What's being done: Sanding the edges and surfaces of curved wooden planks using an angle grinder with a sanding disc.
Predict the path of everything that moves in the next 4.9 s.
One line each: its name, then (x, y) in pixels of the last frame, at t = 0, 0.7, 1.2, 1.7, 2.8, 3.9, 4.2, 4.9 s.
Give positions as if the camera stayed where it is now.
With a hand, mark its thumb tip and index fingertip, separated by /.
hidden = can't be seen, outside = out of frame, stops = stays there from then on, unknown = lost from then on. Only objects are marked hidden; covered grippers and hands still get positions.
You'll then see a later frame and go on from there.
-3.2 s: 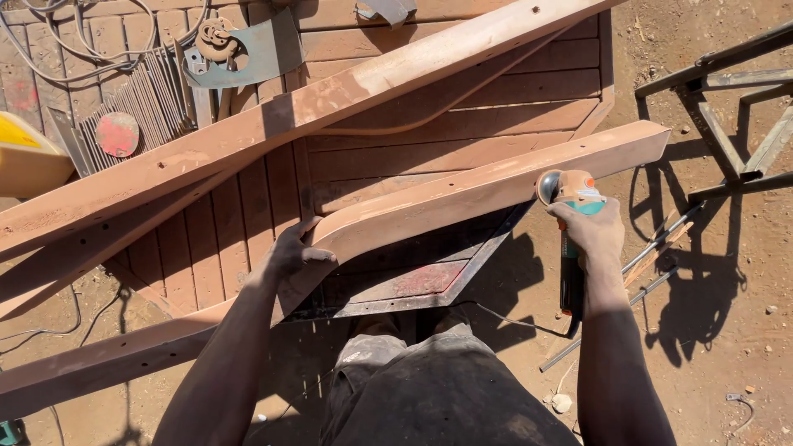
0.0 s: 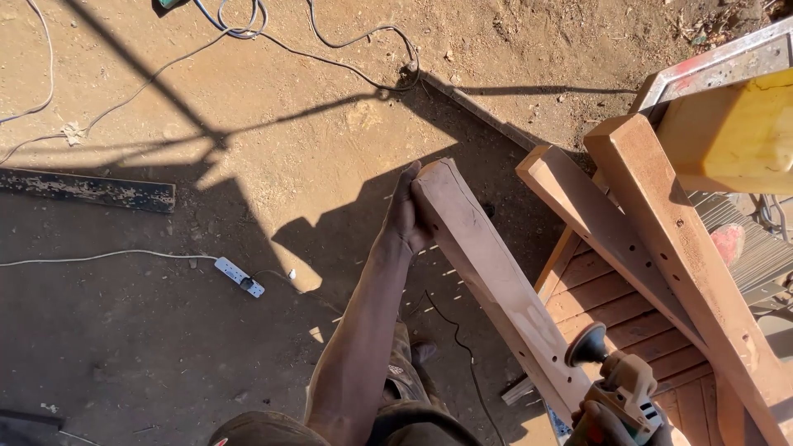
curved wooden plank: (514, 304) (491, 285) (493, 293) (516, 306) (505, 297) outside outside (614, 442)
teal angle grinder with sanding disc: (626, 403) (523, 259) (524, 266) (598, 371) (573, 348) outside outside outside
left hand: (419, 164)/(450, 170) (421, 173)/(452, 182) (426, 174)/(448, 184) (419, 175)/(439, 185) (416, 177)/(437, 181) (453, 207)/(448, 187) (458, 212)/(450, 193) (462, 221)/(466, 203)
right hand: (590, 399)/(631, 394) (474, 274)/(537, 239) (471, 275)/(549, 241) (558, 363)/(604, 350) (528, 352)/(596, 329) outside/(616, 445) outside outside

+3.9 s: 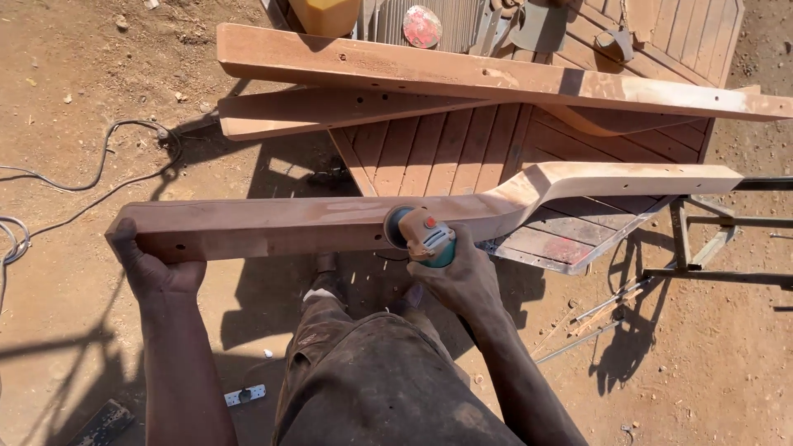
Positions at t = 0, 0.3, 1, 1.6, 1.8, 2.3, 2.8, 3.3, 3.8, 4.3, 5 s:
curved wooden plank: (477, 213) (508, 203) (490, 224) (486, 232) (478, 230) (494, 214) (510, 199) (501, 201) (490, 205) stops
teal angle grinder with sanding disc: (434, 245) (491, 239) (589, 288) (592, 318) (589, 312) (590, 272) (541, 236) (515, 232) (554, 206) (609, 181) (672, 219)
left hand: (135, 227)/(143, 212) (134, 227)/(147, 215) (166, 225)/(183, 204) (376, 233)/(313, 213) (424, 270)/(415, 222) (425, 259)/(420, 221) (436, 253)/(428, 223) (429, 246)/(426, 218) (422, 241)/(422, 214) (421, 237)/(417, 212) (424, 239)/(414, 216)
right hand: (411, 263)/(438, 236) (467, 255)/(498, 234) (567, 267)/(584, 256) (570, 295)/(591, 300) (572, 297)/(591, 295) (571, 285)/(592, 263) (528, 256)/(547, 227) (506, 250)/(520, 222) (535, 223)/(558, 202) (597, 192)/(623, 180) (653, 214)/(681, 216)

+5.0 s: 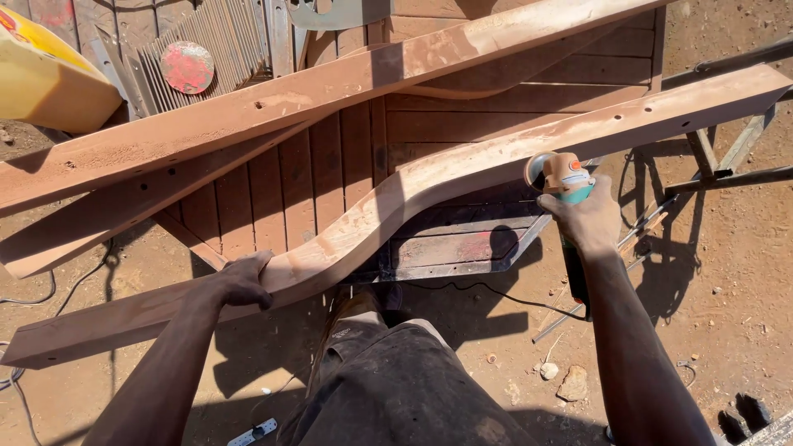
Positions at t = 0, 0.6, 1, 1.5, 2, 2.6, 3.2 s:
curved wooden plank: (365, 225) (357, 227) (361, 232) (355, 233) (357, 231) (362, 231) (381, 208)
teal angle grinder with sanding disc: (571, 198) (507, 207) (505, 206) (514, 188) (456, 208) (457, 208) (562, 168)
left hand: (273, 309)/(273, 276) (272, 313)/(269, 258) (264, 322)/(266, 275) (266, 321)/(263, 267) (268, 319)/(266, 267) (270, 321)/(271, 276) (263, 318)/(267, 286)
right hand: (543, 200)/(587, 188) (480, 215)/(511, 195) (470, 220)/(502, 199) (486, 200)/(520, 179) (433, 228)/(459, 200) (448, 231)/(464, 200) (548, 184)/(575, 171)

